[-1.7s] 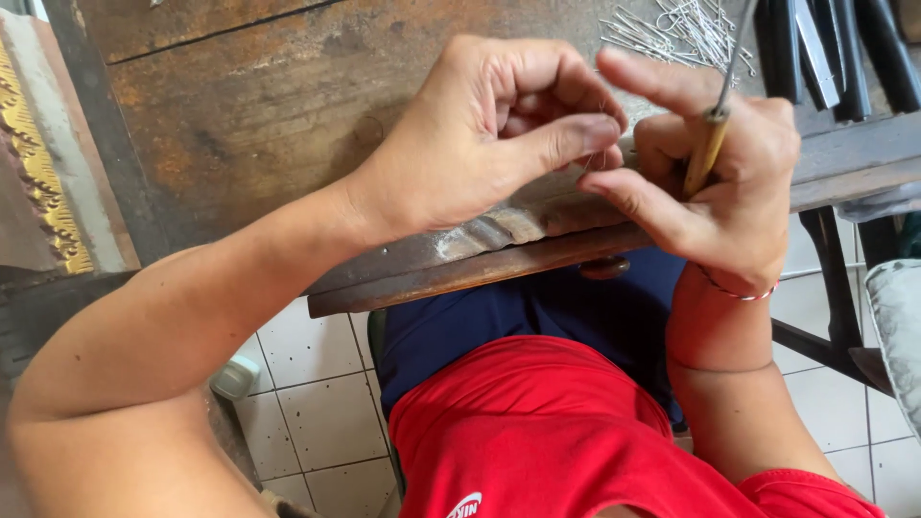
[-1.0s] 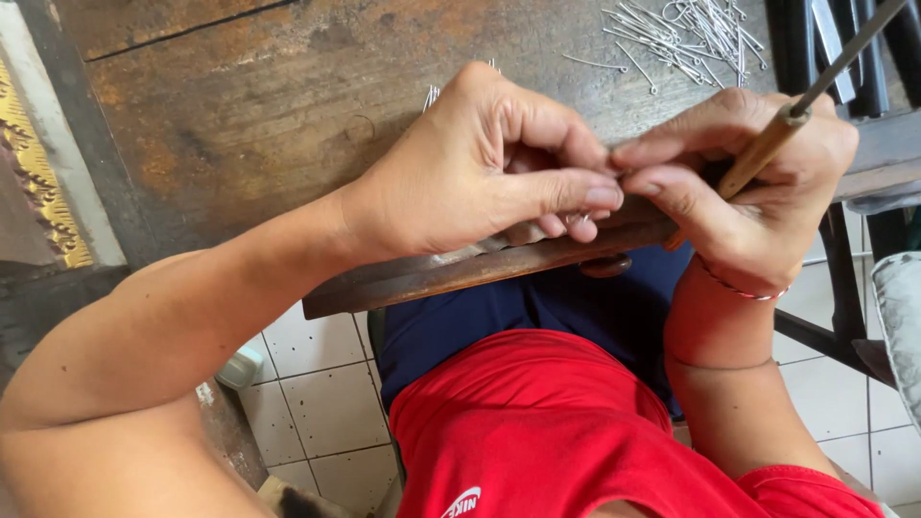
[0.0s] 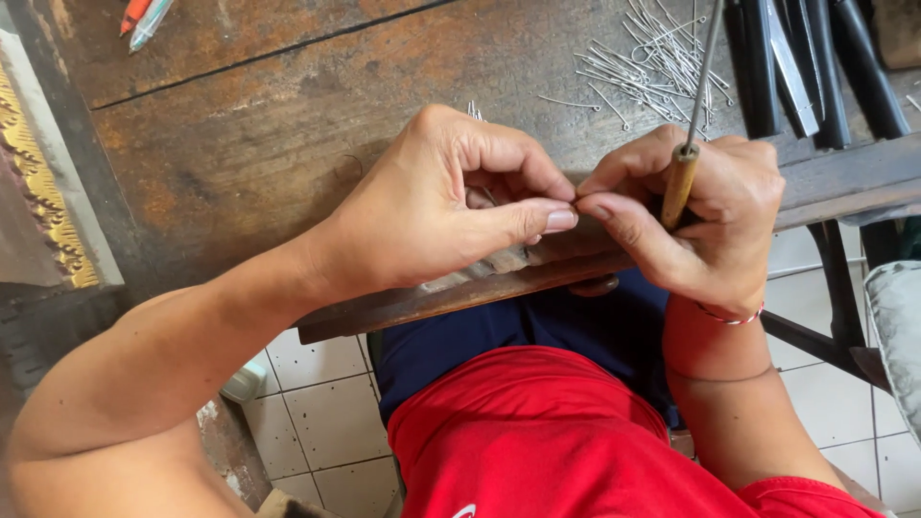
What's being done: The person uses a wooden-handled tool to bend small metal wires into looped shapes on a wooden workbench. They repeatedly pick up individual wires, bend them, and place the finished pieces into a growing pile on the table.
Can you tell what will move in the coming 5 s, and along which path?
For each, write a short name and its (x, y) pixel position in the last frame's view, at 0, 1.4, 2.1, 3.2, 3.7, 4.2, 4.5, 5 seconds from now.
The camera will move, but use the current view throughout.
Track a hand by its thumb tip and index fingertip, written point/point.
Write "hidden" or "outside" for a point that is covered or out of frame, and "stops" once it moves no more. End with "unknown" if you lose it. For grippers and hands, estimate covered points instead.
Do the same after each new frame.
wooden-handled metal file: (686, 154) (576, 140) (617, 130) (624, 133) (657, 119) (666, 107) (669, 105) (674, 101)
small bunch of looped metal wires: (574, 203) (542, 116) (555, 176) (562, 175) (562, 162) (584, 157) (585, 175) (584, 164)
left hand: (577, 219)/(575, 216) (538, 115)/(526, 119) (577, 154)/(562, 152) (581, 162)/(566, 154) (578, 159)/(565, 145) (587, 185)/(572, 172) (592, 197)/(575, 193) (583, 180)/(573, 178)
right hand: (587, 190)/(594, 190) (590, 177)/(584, 111) (528, 199)/(594, 97) (546, 179)/(596, 113) (577, 171)/(606, 121) (597, 158)/(602, 143) (596, 153)/(611, 167) (601, 155)/(608, 149)

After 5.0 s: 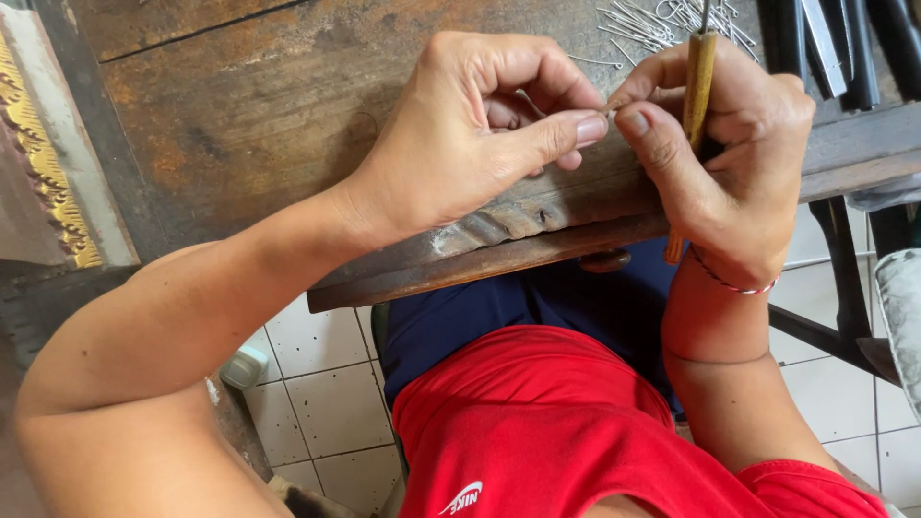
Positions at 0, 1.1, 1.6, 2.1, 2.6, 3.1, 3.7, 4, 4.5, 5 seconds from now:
wooden-handled metal file: (702, 46) (594, 108) (621, 81) (598, 94) (709, 235) (558, 281) (514, 270) (513, 265) (498, 273) (583, 351)
small bunch of looped metal wires: (607, 114) (547, 66) (558, 61) (557, 65) (466, 276) (453, 271) (452, 267) (453, 266) (450, 271) (536, 390)
left hand: (606, 127)/(597, 125) (549, 81)/(536, 79) (560, 65)/(546, 75) (554, 69)/(543, 72) (460, 320)/(457, 315) (452, 287)/(464, 277) (450, 282)/(461, 276) (451, 283)/(459, 277) (449, 287)/(460, 281) (532, 396)/(539, 389)
right hand: (624, 104)/(630, 103) (598, 142)/(589, 77) (621, 121)/(618, 51) (606, 124)/(600, 57) (704, 106)/(705, 187) (563, 285)/(552, 259) (553, 284)/(517, 277) (518, 268)/(493, 250) (508, 283)/(490, 261) (543, 394)/(540, 374)

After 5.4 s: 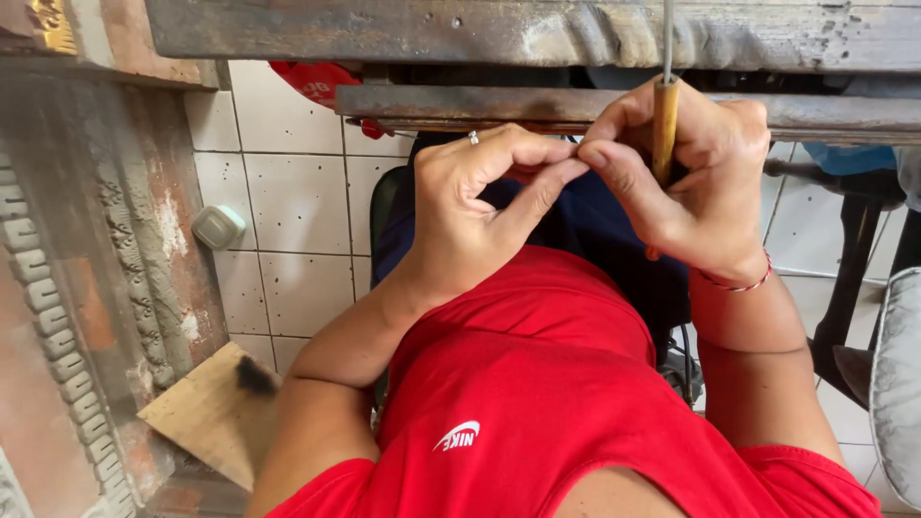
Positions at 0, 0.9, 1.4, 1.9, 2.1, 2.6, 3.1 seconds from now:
wooden-handled metal file: (666, 86) (567, 112) (590, 131) (634, 96) (621, 124) (556, 65) (887, 148)
small bunch of looped metal wires: (577, 147) (528, 65) (532, 63) (542, 76) (529, 60) (546, 46) outside
left hand: (580, 167)/(576, 162) (526, 78)/(532, 88) (525, 77)/(534, 91) (532, 92)/(534, 81) (524, 72)/(527, 73) (543, 61)/(543, 73) outside
right hand: (588, 137)/(599, 148) (592, 152)/(573, 116) (599, 167)/(592, 124) (631, 127)/(638, 74) (626, 154)/(625, 107) (583, 119)/(575, 59) (792, 125)/(782, 122)

